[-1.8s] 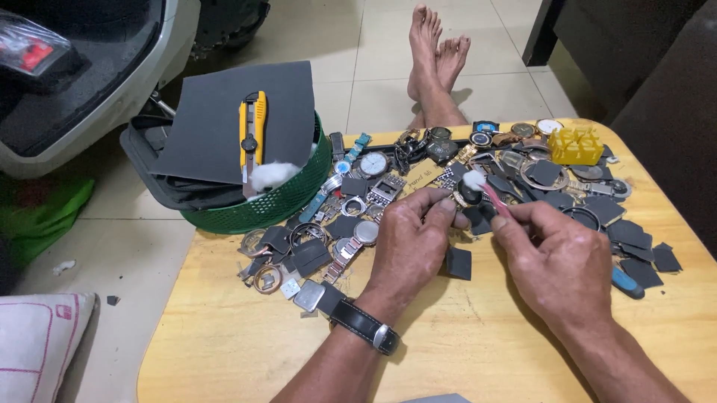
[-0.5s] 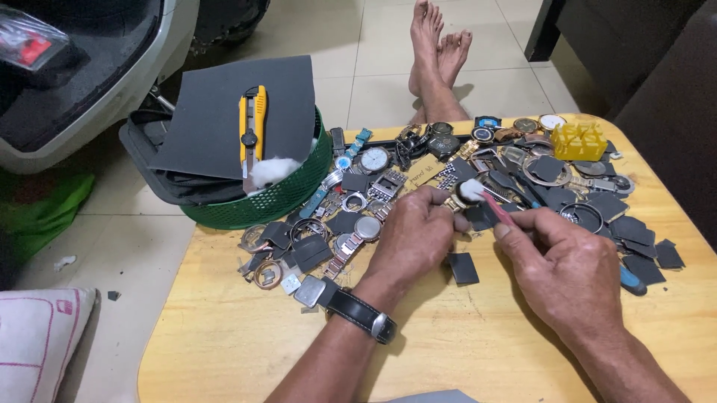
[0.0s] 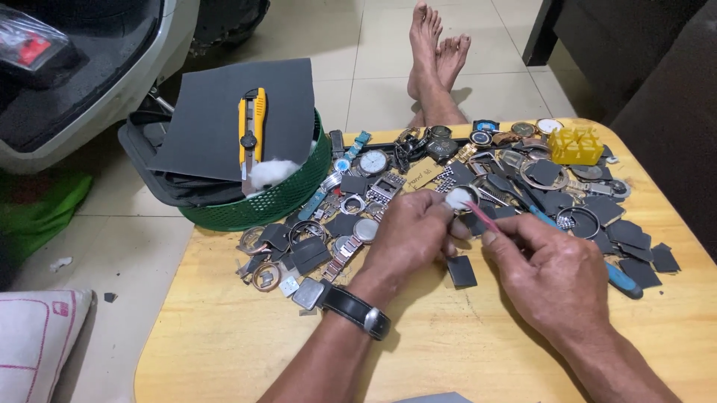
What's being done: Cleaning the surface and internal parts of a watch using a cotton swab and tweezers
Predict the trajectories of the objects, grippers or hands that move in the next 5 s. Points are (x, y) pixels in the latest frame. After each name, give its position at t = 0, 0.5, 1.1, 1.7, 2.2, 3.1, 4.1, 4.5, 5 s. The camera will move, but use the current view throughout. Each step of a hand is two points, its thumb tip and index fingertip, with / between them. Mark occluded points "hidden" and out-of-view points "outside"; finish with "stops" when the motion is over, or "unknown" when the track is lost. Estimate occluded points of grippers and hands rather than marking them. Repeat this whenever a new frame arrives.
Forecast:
pink tweezers with cotton tip: (481, 215) (490, 203) (489, 206) (493, 206) (496, 201) (497, 196) (485, 206) (493, 207) (481, 212)
left hand: (451, 211)/(459, 219) (451, 208)/(462, 206) (449, 206)/(461, 203) (444, 202)/(454, 196) stops
right hand: (492, 242)/(493, 233) (499, 228)/(502, 217) (497, 230)/(501, 221) (503, 230)/(506, 224) (506, 225)/(510, 220) (505, 220)/(510, 215) (496, 232)/(494, 223) (503, 229)/(503, 223) (493, 237)/(491, 228)

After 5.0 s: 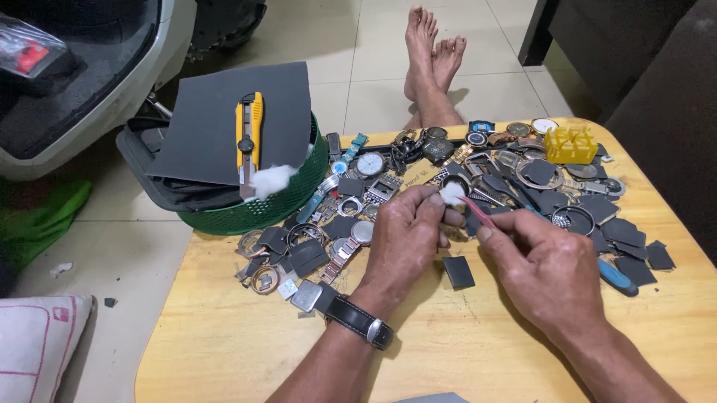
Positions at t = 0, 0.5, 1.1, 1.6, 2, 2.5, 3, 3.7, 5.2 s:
gold wristwatch with black dial: (455, 188) (457, 193) (462, 191) (456, 193) (458, 192) (468, 202) (452, 184) stops
pink tweezers with cotton tip: (476, 212) (479, 204) (484, 199) (476, 206) (474, 216) (491, 197) (491, 206) (476, 214) (489, 198)
left hand: (439, 202)/(451, 197) (442, 202)/(455, 201) (445, 205)/(459, 197) (445, 205)/(459, 199) (444, 208)/(457, 203) (451, 216)/(463, 209) (438, 201)/(452, 195) (440, 193)/(446, 202) (437, 197)/(451, 204)
right hand: (488, 237)/(486, 228) (491, 228)/(489, 219) (492, 223)/(496, 214) (486, 228)/(484, 223) (484, 239)/(483, 231) (501, 217)/(505, 213) (501, 225)/(504, 224) (483, 243)/(485, 226) (498, 218)/(501, 211)

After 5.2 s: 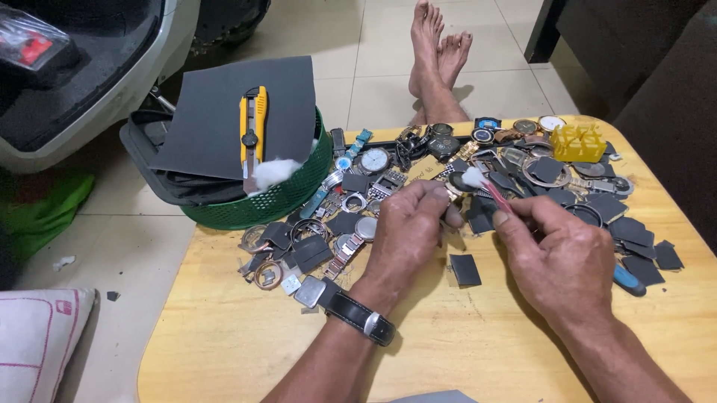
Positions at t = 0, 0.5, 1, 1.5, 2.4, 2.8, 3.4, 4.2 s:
pink tweezers with cotton tip: (495, 196) (478, 211) (494, 198) (480, 203) (481, 213) (492, 205) (487, 206) (483, 204)
right hand: (504, 217)/(507, 209) (489, 234)/(485, 228) (504, 216)/(507, 211) (489, 228)/(489, 222) (491, 237)/(487, 224) (498, 229)/(497, 216) (495, 227)/(493, 221) (492, 225)/(490, 216)

